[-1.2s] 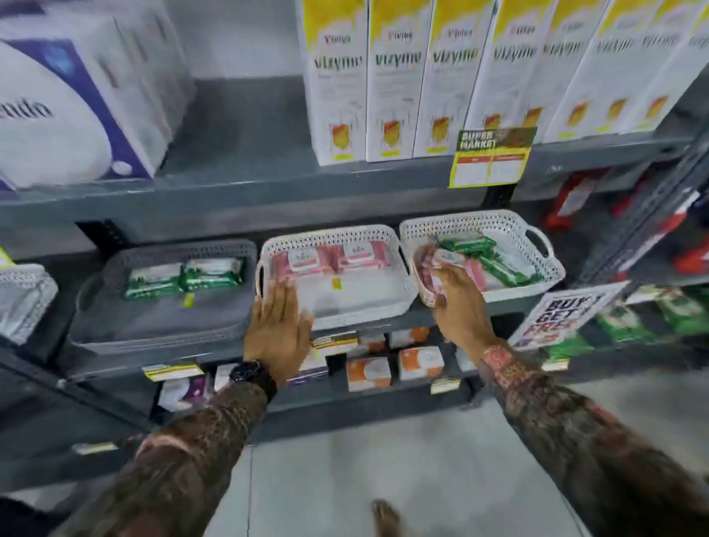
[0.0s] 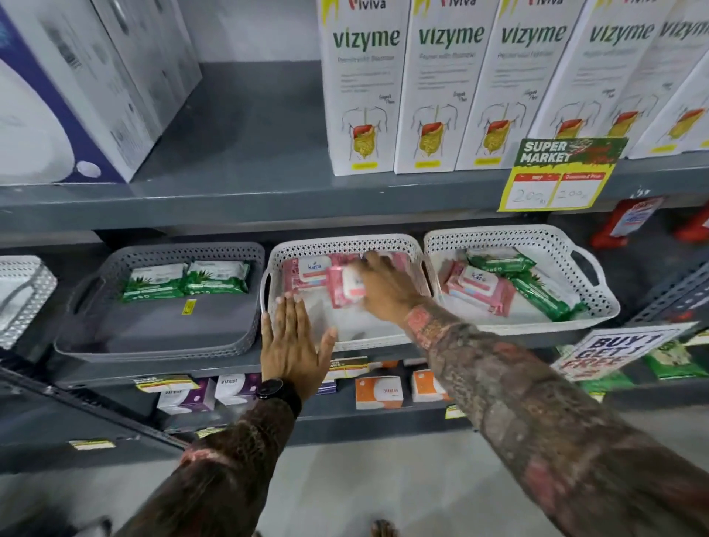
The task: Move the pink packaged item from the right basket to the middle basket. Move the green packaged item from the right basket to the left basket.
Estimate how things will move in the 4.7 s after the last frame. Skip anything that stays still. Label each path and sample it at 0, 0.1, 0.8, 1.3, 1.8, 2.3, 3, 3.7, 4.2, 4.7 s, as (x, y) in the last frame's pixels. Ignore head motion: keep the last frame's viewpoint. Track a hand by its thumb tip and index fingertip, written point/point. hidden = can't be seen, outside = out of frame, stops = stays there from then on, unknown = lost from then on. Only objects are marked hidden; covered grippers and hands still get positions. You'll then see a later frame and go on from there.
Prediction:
pink Kara wipes pack: (352, 285) (337, 295) stops
pink Kara wipes pack: (479, 287) (479, 287) (467, 277) (461, 261) (384, 292) (392, 296) stops
green wipes pack: (501, 262) (501, 262) (501, 262) (501, 262) (501, 262) (481, 256) (467, 267) (151, 276) (148, 298) (160, 297)
left hand: (330, 330)/(295, 297) (330, 329)/(295, 296) (332, 327)/(297, 296) (331, 327)/(297, 296) (331, 327)/(298, 296) (331, 328)/(298, 296) (333, 327)/(300, 295) (118, 349)/(91, 333) (116, 342)/(81, 324) (346, 318)/(324, 287)
right hand: (370, 297)/(354, 259) (353, 305)/(332, 269) (453, 297)/(463, 255) (457, 283)/(467, 251) (392, 312)/(384, 273) (459, 267)/(458, 238) (475, 286)/(462, 256) (172, 295)/(165, 259) (162, 321)/(155, 268) (438, 267)/(440, 238)

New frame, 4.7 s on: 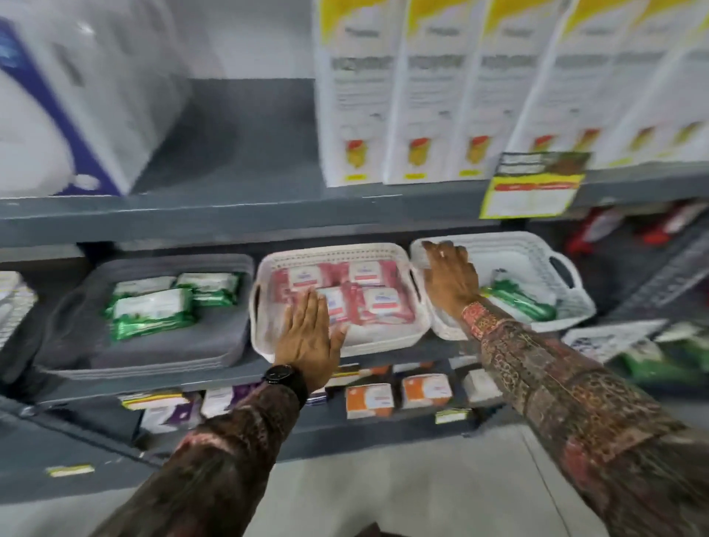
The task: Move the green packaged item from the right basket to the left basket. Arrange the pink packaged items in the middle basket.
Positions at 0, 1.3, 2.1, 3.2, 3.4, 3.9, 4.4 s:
pink Kara wipes pack: (329, 303) (329, 303) (329, 303) (329, 303) (329, 303) (332, 305) (316, 309)
green wipes pack: (152, 312) (152, 312) (148, 311) (138, 332) (135, 329) (126, 333) (126, 333)
green wipes pack: (521, 298) (182, 285) (191, 312) (199, 328) (196, 325) (205, 324) (205, 324)
left hand: (340, 326)/(318, 296) (159, 350)/(135, 327) (152, 339)/(146, 292) (157, 309)/(151, 286) (157, 305)/(150, 285) (327, 323)/(325, 288) (318, 323)/(315, 286)
right hand: (428, 275)/(429, 247) (210, 302)/(187, 263) (221, 325)/(200, 290) (173, 310)/(194, 281) (167, 308)/(192, 279) (358, 315)/(353, 279) (383, 315)/(373, 280)

